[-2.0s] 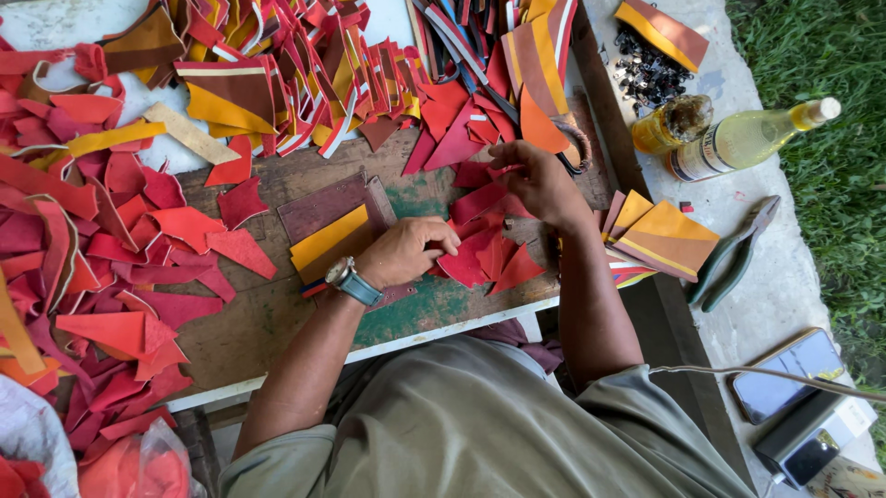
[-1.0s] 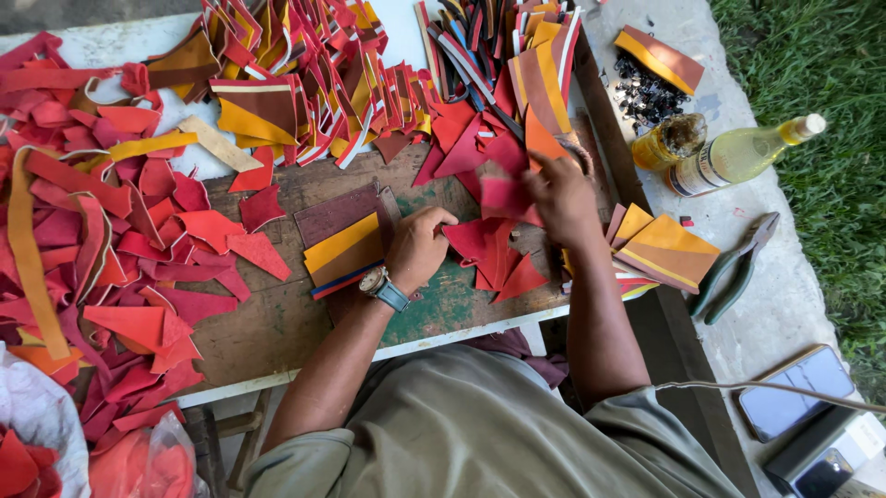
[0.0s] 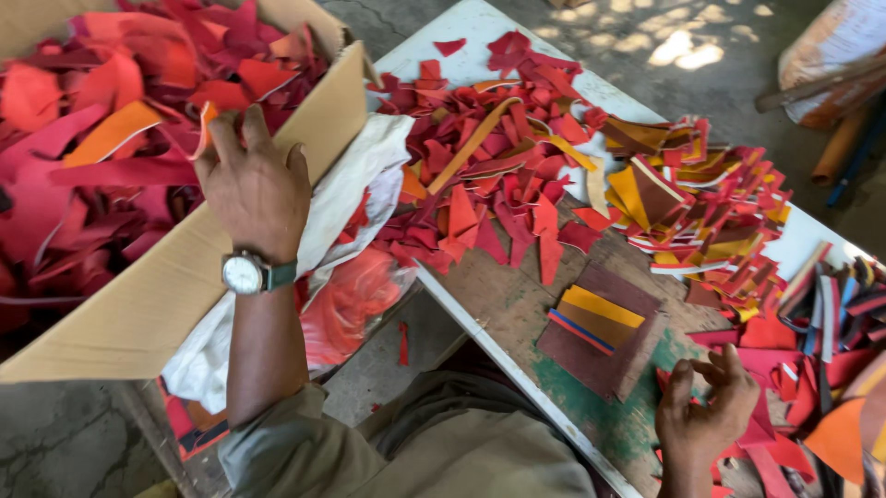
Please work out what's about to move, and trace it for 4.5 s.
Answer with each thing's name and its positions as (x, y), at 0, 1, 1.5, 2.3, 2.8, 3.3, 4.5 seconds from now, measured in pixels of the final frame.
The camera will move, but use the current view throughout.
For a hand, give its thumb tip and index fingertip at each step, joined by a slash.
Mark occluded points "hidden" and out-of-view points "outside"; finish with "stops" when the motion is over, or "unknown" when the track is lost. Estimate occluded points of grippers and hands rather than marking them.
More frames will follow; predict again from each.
large cardboard box of leather scraps: (152, 180) (129, 202) (130, 184) stops
handful of red and orange leather scraps: hidden hidden hidden (272, 87) (333, 17) (582, 91) (524, 167)
left hand: (304, 156)/(273, 132) (377, 179)/(360, 159) (336, 113)/(349, 91) (256, 76)/(270, 49) (266, 41)/(276, 5) (462, 84)/(488, 60) (465, 253)/(471, 215)
right hand: (685, 362)/(726, 351) (664, 340)/(699, 331) (603, 320)/(637, 296) (574, 332)/(597, 302) (603, 342)/(631, 316) (640, 362)/(669, 344) (649, 381)/(658, 370)

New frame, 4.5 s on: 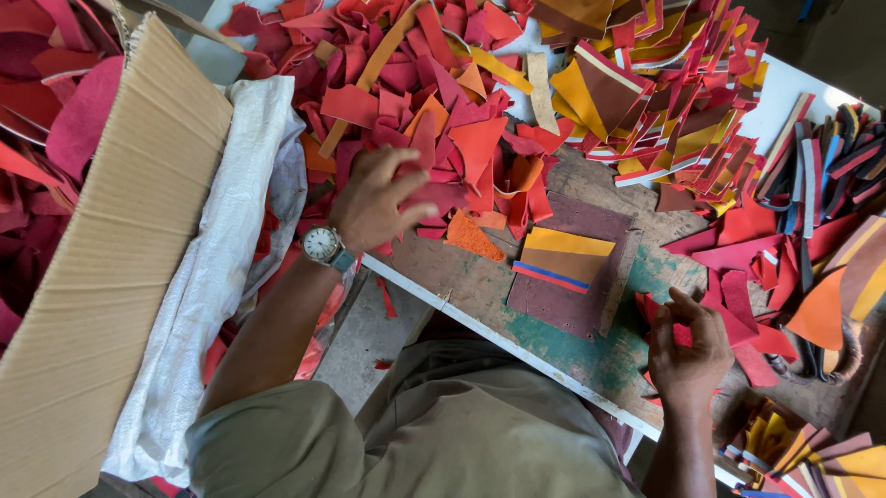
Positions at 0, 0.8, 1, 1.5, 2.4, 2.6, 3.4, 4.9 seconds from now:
yellow-brown leather panel with blue and red stripe: (562, 260) (562, 260) (562, 260) (562, 260) (562, 260) (589, 264) hidden (574, 263)
red triangular leather scrap: (478, 145) (478, 145) (478, 145) (577, 154) (688, 240) (660, 270) (580, 258) hidden
left hand: (434, 222)/(427, 176) (477, 160)/(457, 110) (491, 184)/(491, 152) (451, 129)/(444, 115) (592, 259)/(594, 243) (563, 275)/(576, 257) (583, 244)/(583, 220) outside
right hand: (665, 308)/(674, 295) (655, 289)/(662, 273) (604, 232)/(610, 208) (586, 192)/(578, 169) (650, 279)/(671, 255) (636, 289)/(651, 280) (619, 255)/(630, 245) (608, 273)/(614, 264)

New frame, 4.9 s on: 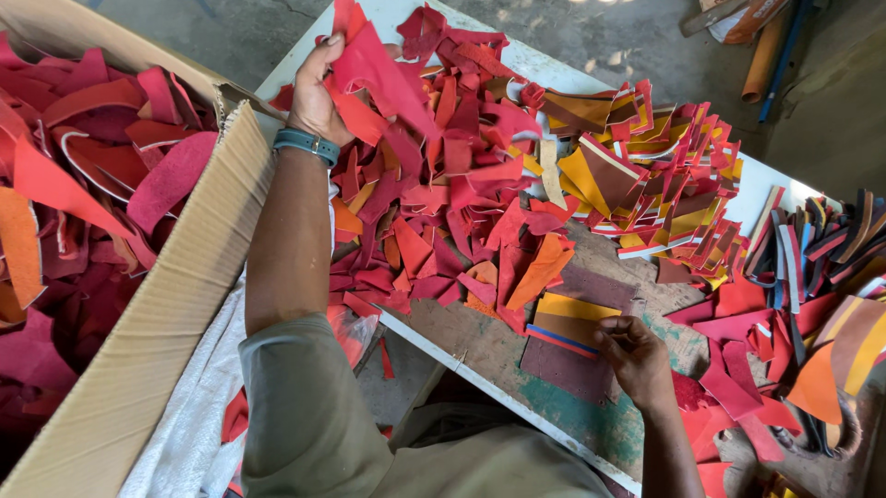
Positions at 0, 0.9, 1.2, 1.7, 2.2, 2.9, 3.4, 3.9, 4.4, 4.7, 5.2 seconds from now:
bunch of bright red leather scraps: hidden hidden hidden (389, 87) (361, 69) (519, 156) (438, 103) hidden hidden hidden hidden
small red leather scrap: hidden hidden hidden hidden hidden (525, 228) (561, 211) (561, 220) hidden hidden hidden
bunch of red leather strips: hidden hidden hidden hidden hidden hidden hidden hidden hidden (448, 80) (405, 78)
left hand: (334, 42)/(364, 32) (356, 57)/(359, 49) (418, 108)/(384, 56) (382, 102)/(380, 88) (372, 57)/(392, 83) (539, 137)/(539, 168) (449, 49)/(453, 56) (531, 243)/(548, 226) (452, 210)/(471, 157) (429, 111)/(430, 80) (383, 44)/(415, 50)
right hand: (599, 337)/(604, 329) (603, 338)/(608, 329) (600, 339)/(605, 330) (617, 344)/(620, 335) (609, 340)/(612, 331) (547, 243)/(545, 220) (598, 202)/(615, 194) (581, 225)/(594, 216) (611, 279)/(619, 271) (640, 304)/(648, 295) (642, 314)/(650, 305)

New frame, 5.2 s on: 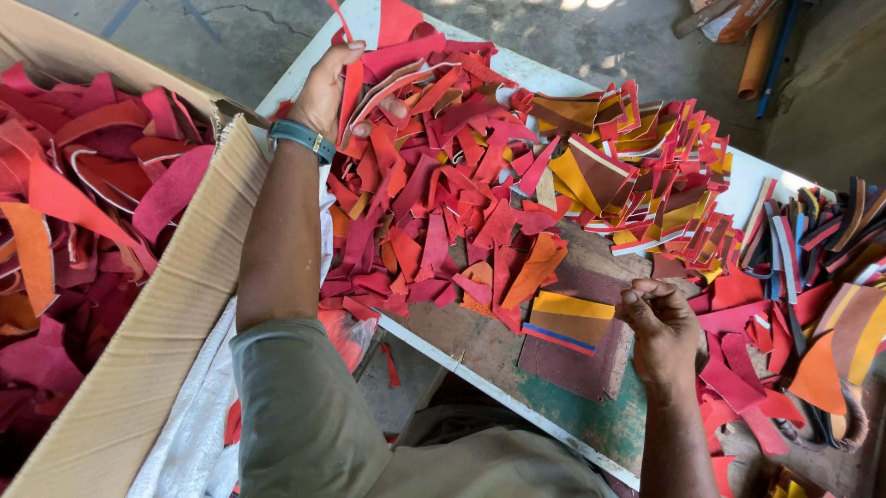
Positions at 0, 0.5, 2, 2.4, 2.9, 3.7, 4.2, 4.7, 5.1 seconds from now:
yellow-brown leather panel with blue and red stripe: (569, 322) (569, 322) outside outside outside stops
brown leather panel with two yellow stripes: hidden hidden (882, 320) (882, 320) (882, 320) (843, 304) (834, 270) (631, 288) (567, 309)
bunch of red leather strips: (381, 76) (375, 98) hidden hidden hidden hidden hidden hidden hidden
orange leather scrap: (534, 270) (534, 270) (534, 270) (534, 270) (534, 270) (534, 270) (534, 270) (469, 237) (498, 247)
left hand: (355, 44)/(389, 49) (394, 117)/(343, 47) (728, 404)/(742, 377) (714, 412)/(726, 388) outside/(824, 489) (551, 330)/(551, 316) (583, 350)/(603, 330) (511, 274)/(517, 247) (506, 279)/(508, 271)
right hand: (633, 296)/(640, 287) (666, 320)/(674, 317) outside outside outside (832, 342)/(868, 351) (862, 320)/(880, 326) (665, 321)/(670, 309) (598, 335)/(625, 299)

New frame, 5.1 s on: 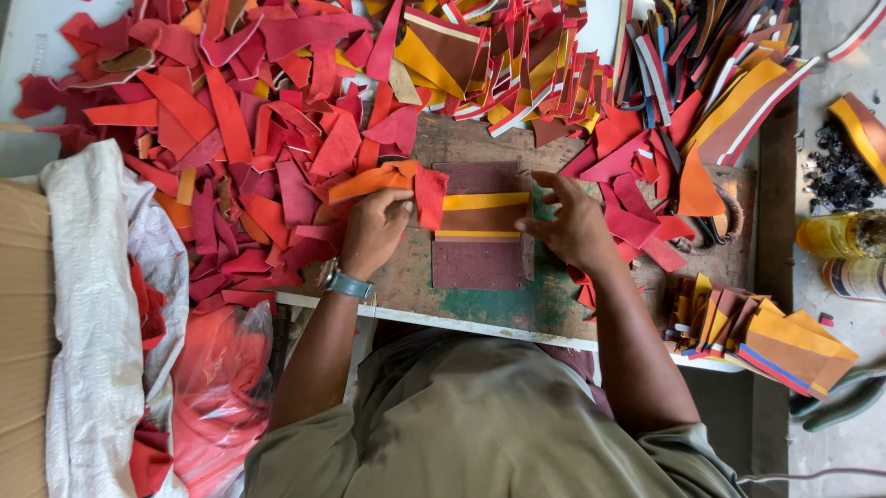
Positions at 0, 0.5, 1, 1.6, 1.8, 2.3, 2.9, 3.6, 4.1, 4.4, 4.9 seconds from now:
red four-sided leather scrap: (431, 195) (452, 221) (398, 246) stops
short crimson leather strip: hidden hidden hidden hidden hidden hidden hidden (531, 239) (521, 226) (553, 181) (556, 182)
crimson T-shaped leather scrap: hidden hidden hidden (600, 154) (600, 154) (600, 154) (600, 154) (600, 154) (600, 154) (600, 154) (638, 139)
left hand: (410, 205)/(409, 193) (456, 222)/(451, 184) (389, 207)/(358, 171) (448, 261)/(443, 191) (449, 262)/(441, 192) (387, 202)/(396, 180) (380, 194)/(398, 178) (381, 200)/(397, 188) (385, 199)/(400, 187) (386, 198)/(400, 186) (376, 190)/(398, 181)
right hand: (521, 226)/(536, 177) (502, 252)/(508, 184) (506, 252)/(515, 185) (537, 293)/(536, 272) (539, 296)/(535, 280) (551, 293)/(553, 282) (581, 160)/(575, 153) (532, 248)/(536, 241) (525, 236)/(542, 220) (571, 194)/(591, 179) (592, 161)/(631, 140)

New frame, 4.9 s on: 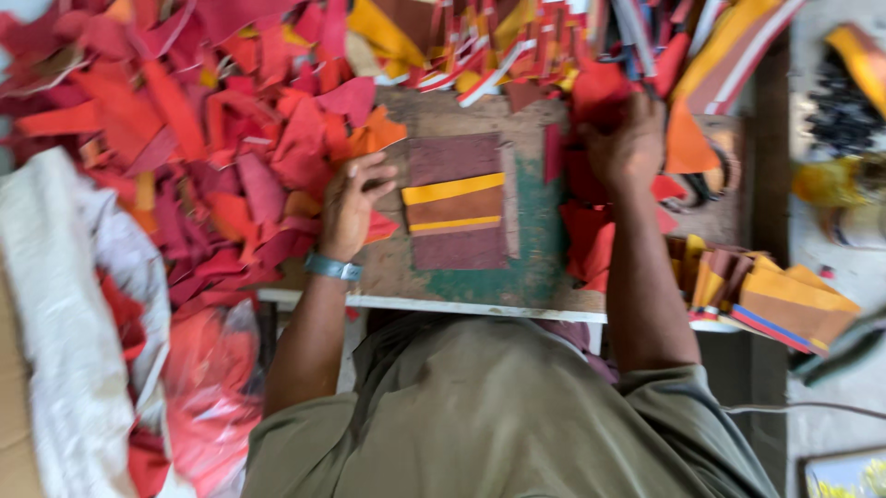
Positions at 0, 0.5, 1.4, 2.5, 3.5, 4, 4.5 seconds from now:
brown leather panel with two yellow stripes: (454, 203) (454, 203) (446, 211) (449, 207) (441, 216) (442, 212) (447, 209)
crimson T-shaped leather scrap: (632, 105) (677, 86) (509, 198) (510, 196) (535, 201) (526, 201) (514, 191)
left hand: (351, 169)/(375, 158) (341, 181)/(370, 170) (425, 252)/(409, 173) (429, 246)/(417, 173) (418, 258)/(406, 169) (424, 248)/(410, 179) (467, 229)/(474, 207)
right hand: (584, 129)/(625, 104) (700, 87)/(701, 113) (526, 203)/(528, 187) (531, 198)/(535, 183) (559, 193)/(558, 177) (552, 197)/(554, 183) (540, 191)/(546, 185)

